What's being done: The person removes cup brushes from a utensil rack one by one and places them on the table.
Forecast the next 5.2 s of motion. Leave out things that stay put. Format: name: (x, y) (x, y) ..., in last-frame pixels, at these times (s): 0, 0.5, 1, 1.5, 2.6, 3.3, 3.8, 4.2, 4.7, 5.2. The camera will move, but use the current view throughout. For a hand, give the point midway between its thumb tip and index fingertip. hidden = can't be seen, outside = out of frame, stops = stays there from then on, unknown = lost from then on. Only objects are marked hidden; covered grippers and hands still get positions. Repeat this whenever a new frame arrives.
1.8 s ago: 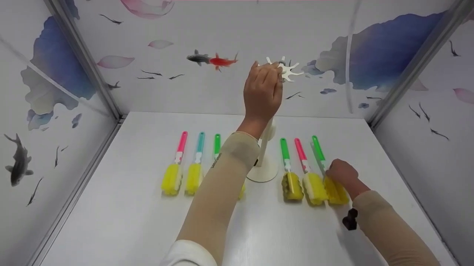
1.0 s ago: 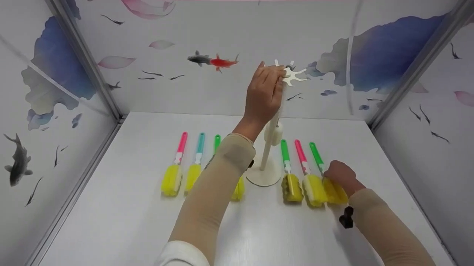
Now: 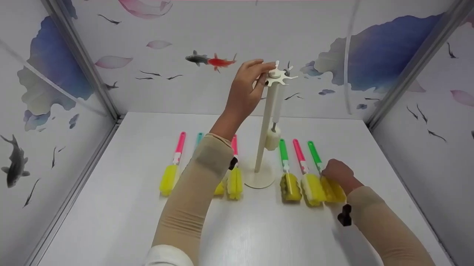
white sponge cup brush: (277, 108) (277, 108) (277, 108) (277, 108) (277, 108) (278, 112) (282, 111) (286, 108) (300, 109) (307, 119)
left hand: (274, 72) (284, 69) (289, 81) stops
right hand: (325, 174) (330, 168) (322, 151) (308, 136) (278, 127) (276, 127) (280, 126) (283, 123) (295, 127) (306, 135)

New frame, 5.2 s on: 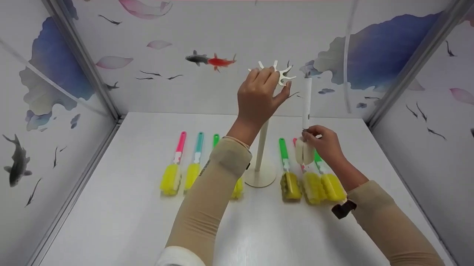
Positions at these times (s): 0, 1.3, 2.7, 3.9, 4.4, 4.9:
white sponge cup brush: (307, 117) (337, 144) (349, 166) (342, 169) stops
right hand: (305, 134) (339, 156) (353, 175) (347, 176) stops

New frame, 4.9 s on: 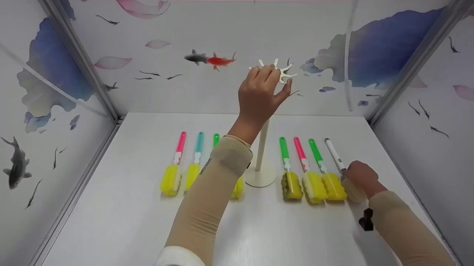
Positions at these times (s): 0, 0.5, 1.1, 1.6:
right hand: (349, 175) (349, 170) (340, 158) (330, 154)

